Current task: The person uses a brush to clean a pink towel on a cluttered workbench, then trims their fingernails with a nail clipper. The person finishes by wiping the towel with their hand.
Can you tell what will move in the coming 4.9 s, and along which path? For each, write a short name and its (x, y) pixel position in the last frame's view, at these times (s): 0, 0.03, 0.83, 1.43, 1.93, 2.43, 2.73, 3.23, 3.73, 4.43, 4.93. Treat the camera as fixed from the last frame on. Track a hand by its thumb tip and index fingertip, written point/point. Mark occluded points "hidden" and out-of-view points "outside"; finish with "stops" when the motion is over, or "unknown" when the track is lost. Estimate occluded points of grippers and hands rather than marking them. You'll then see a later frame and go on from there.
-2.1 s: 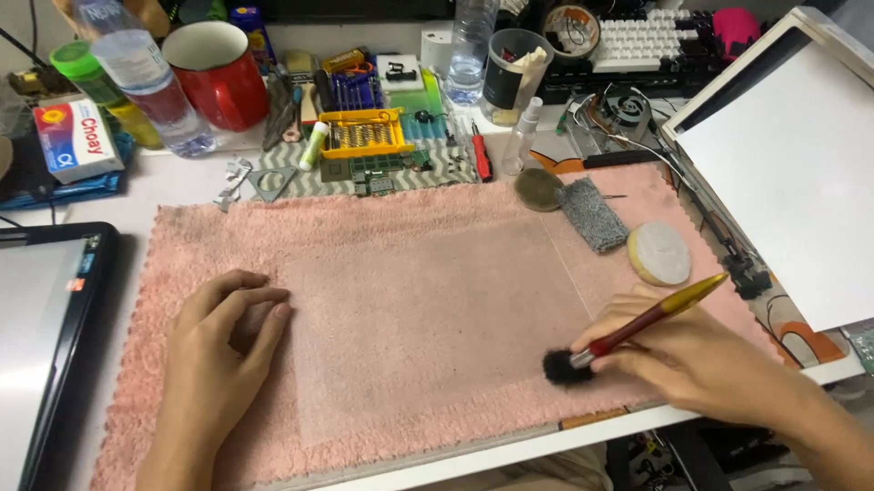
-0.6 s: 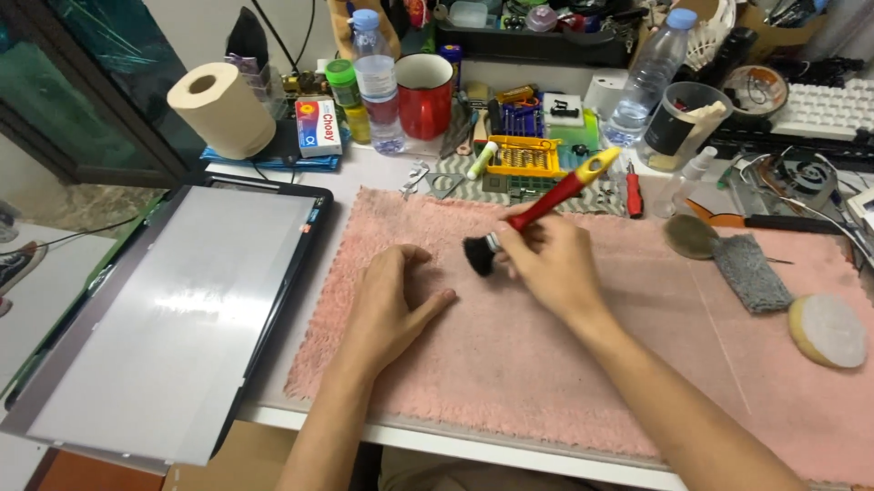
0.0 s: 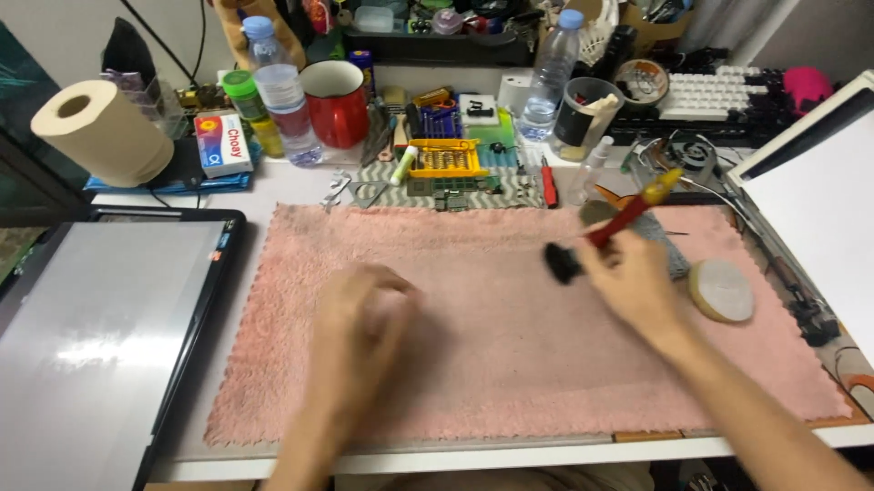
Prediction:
red and gold brush with black bristles: (617, 222) (629, 224) (567, 193) (473, 241) (684, 207) (443, 246) (421, 214) (395, 238) (423, 223) (462, 223) (483, 223)
left hand: (411, 301)/(409, 290) (425, 304)/(424, 293) (592, 396)/(589, 387) unknown
right hand: (571, 246)/(578, 238) (585, 243)/(591, 236) (531, 234)/(528, 224) (444, 274)/(456, 275) (625, 237)/(625, 238) (406, 277)/(406, 278) (394, 239)/(415, 261) (369, 266)/(380, 278) (401, 248)/(418, 261) (438, 246)/(458, 265) (458, 257)/(461, 265)

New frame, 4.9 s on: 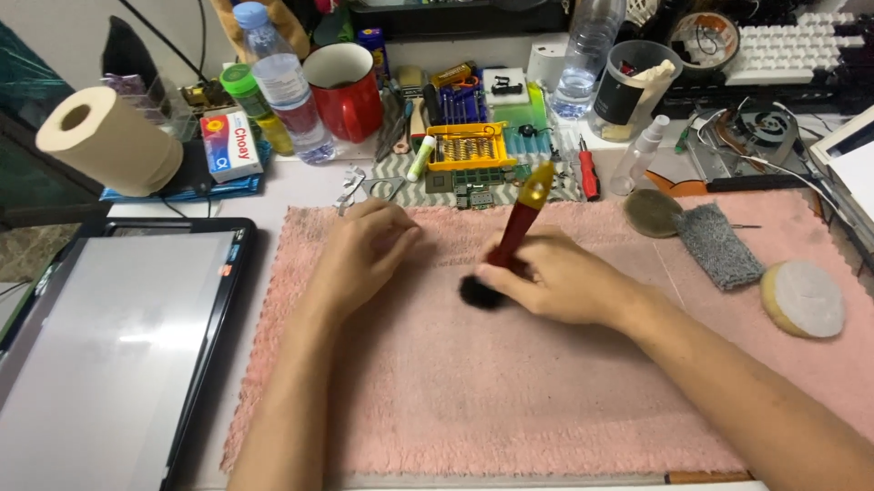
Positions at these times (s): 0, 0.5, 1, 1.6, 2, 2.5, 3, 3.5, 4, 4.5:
red and gold brush with black bristles: (512, 235) (537, 238) (557, 238) (574, 237) (591, 235) (604, 232) (604, 227) (620, 229) (634, 222) (635, 221)
left hand: (419, 232)/(416, 232) (409, 269)/(402, 247) (405, 284)/(397, 242) (415, 271)/(405, 259) (410, 264)/(400, 263) (414, 264)/(396, 266) (414, 266)/(405, 258) (386, 243)/(397, 238) (351, 218)/(372, 229) (353, 225)/(370, 235)
right hand: (484, 275)/(487, 282) (514, 269)/(518, 279) (523, 277)/(526, 288) (535, 275)/(523, 276) (554, 276)/(546, 283) (560, 260)/(553, 261) (570, 268)/(567, 279) (580, 260)/(570, 271) (605, 267)/(595, 269) (593, 251)/(585, 257)

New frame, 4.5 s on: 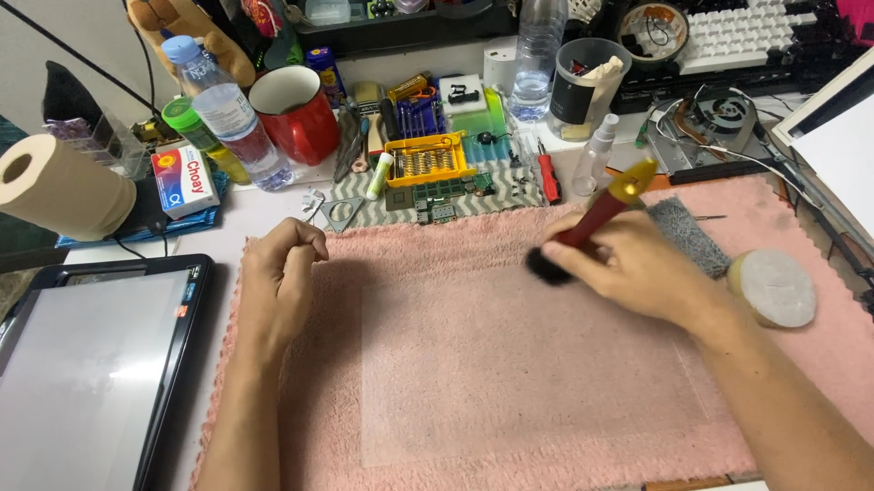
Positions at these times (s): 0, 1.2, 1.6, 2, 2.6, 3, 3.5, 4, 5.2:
red and gold brush with black bristles: (591, 221) (641, 218) (646, 229) (652, 233) (665, 225) (662, 247) (672, 226) (672, 250) (673, 249)
left hand: (303, 251)/(322, 260) (373, 285)/(363, 282) (363, 275)/(360, 272) (358, 273)/(359, 270) (352, 261)/(346, 260) (349, 262)/(342, 257) (354, 259)/(346, 253) (348, 257)/(341, 253) (349, 253)/(343, 255)
right hand: (552, 255)/(547, 261) (604, 260)/(611, 277) (605, 255)/(599, 258) (605, 265)/(595, 268) (620, 256)/(609, 257) (614, 276)/(599, 276) (627, 269)/(617, 269) (620, 283)/(610, 279) (628, 288)/(626, 295)

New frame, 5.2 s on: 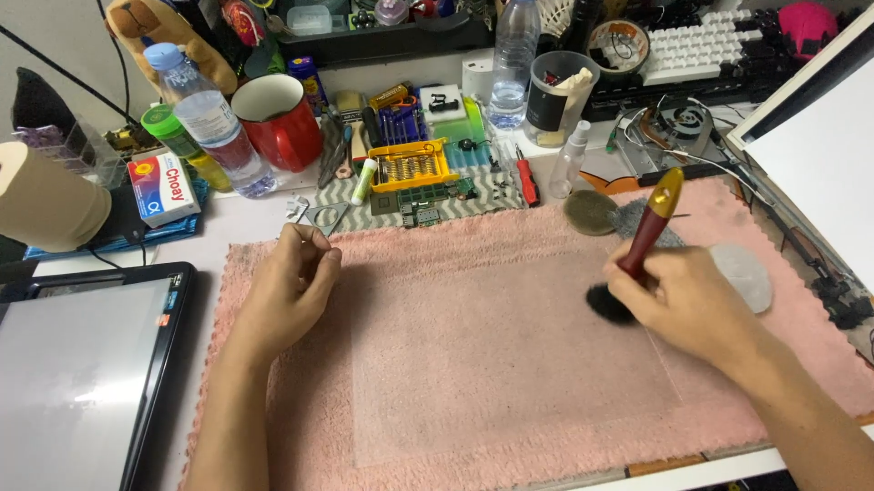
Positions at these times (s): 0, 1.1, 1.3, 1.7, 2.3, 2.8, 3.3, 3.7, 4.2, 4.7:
red and gold brush with black bristles: (642, 244) (586, 255) (578, 267) (576, 260) (560, 274) (543, 263) (533, 276) (529, 270) (507, 265) (484, 273)
left hand: (335, 255)/(329, 257) (327, 261)/(325, 255) (322, 255)/(314, 255) (336, 269)/(329, 259) (320, 264)/(343, 289) (323, 268)/(345, 295) (328, 269)/(339, 269) stops
right hand: (603, 281)/(601, 289) (555, 290)/(544, 296) (546, 311)/(539, 322) (552, 308)/(538, 307) (526, 317)/(507, 318) (515, 300)/(528, 323) (505, 314)/(485, 310) (501, 316)/(493, 322) (479, 298)/(479, 309) (455, 308)/(454, 324)

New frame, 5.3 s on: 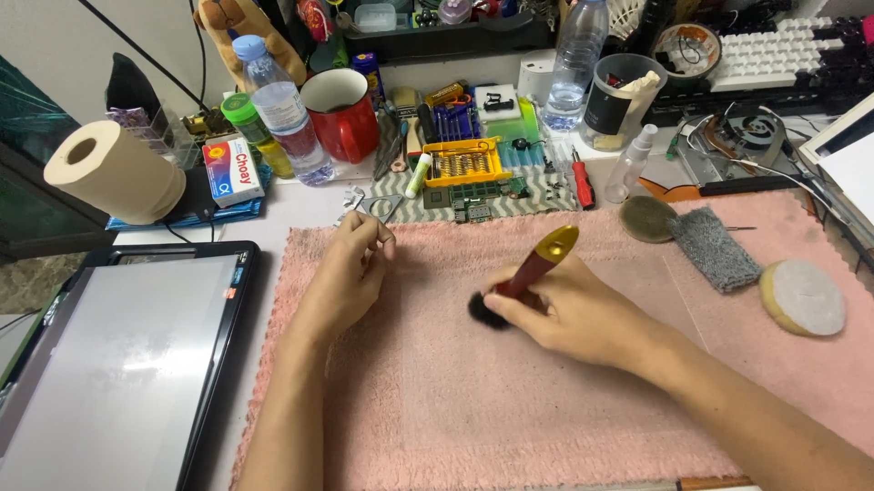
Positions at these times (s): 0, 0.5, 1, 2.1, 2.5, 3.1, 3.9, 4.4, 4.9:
red and gold brush with black bristles: (524, 276) (503, 266) (470, 279) (437, 288) (435, 310) (469, 315) (490, 321) (501, 308) (517, 316)
left hand: (379, 262)/(388, 262) (380, 260)/(387, 262) (380, 261)/(387, 262) (393, 263)/(391, 253) (403, 264)/(405, 252) (408, 272)/(410, 262) (411, 274)/(411, 266) (412, 273)/(410, 267) (405, 261)/(401, 262)
right hand: (500, 307)/(490, 315) (480, 297)/(506, 321) (439, 314)/(448, 331) (416, 334)/(433, 351) (409, 337)/(437, 360) (444, 362)/(471, 378) (457, 353)/(442, 359) (475, 354)/(461, 358) (479, 350)/(478, 354)

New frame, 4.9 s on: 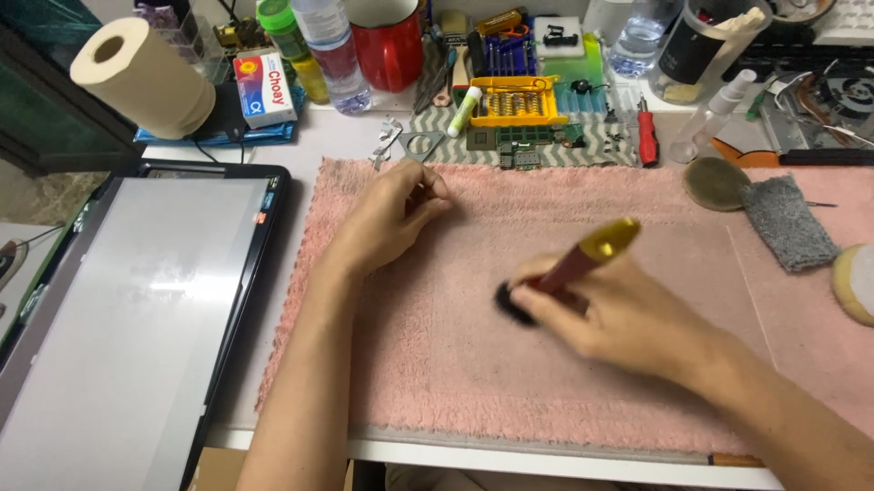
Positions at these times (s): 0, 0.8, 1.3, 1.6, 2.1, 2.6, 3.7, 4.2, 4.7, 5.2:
red and gold brush with black bristles: (567, 270) (601, 300) (638, 274) (645, 287) (675, 304) (707, 297) (767, 283) (798, 298) (858, 309) outside
left hand: (445, 202)/(441, 202) (436, 194)/(432, 200) (490, 213)/(484, 210) (508, 226)/(502, 223) (545, 249)/(534, 257) (541, 248)/(549, 249) (497, 206)/(504, 202) (486, 203)/(486, 198) (464, 190)/(465, 186) (455, 192)/(449, 184)
right hand: (522, 301)/(517, 306) (551, 332)/(537, 333) (583, 320)/(573, 318) (591, 338)/(584, 356) (592, 329)/(575, 318) (629, 343)/(614, 346) (681, 323)/(663, 326) (694, 317)/(672, 308) (745, 350)/(723, 354) (778, 352)/(767, 350)

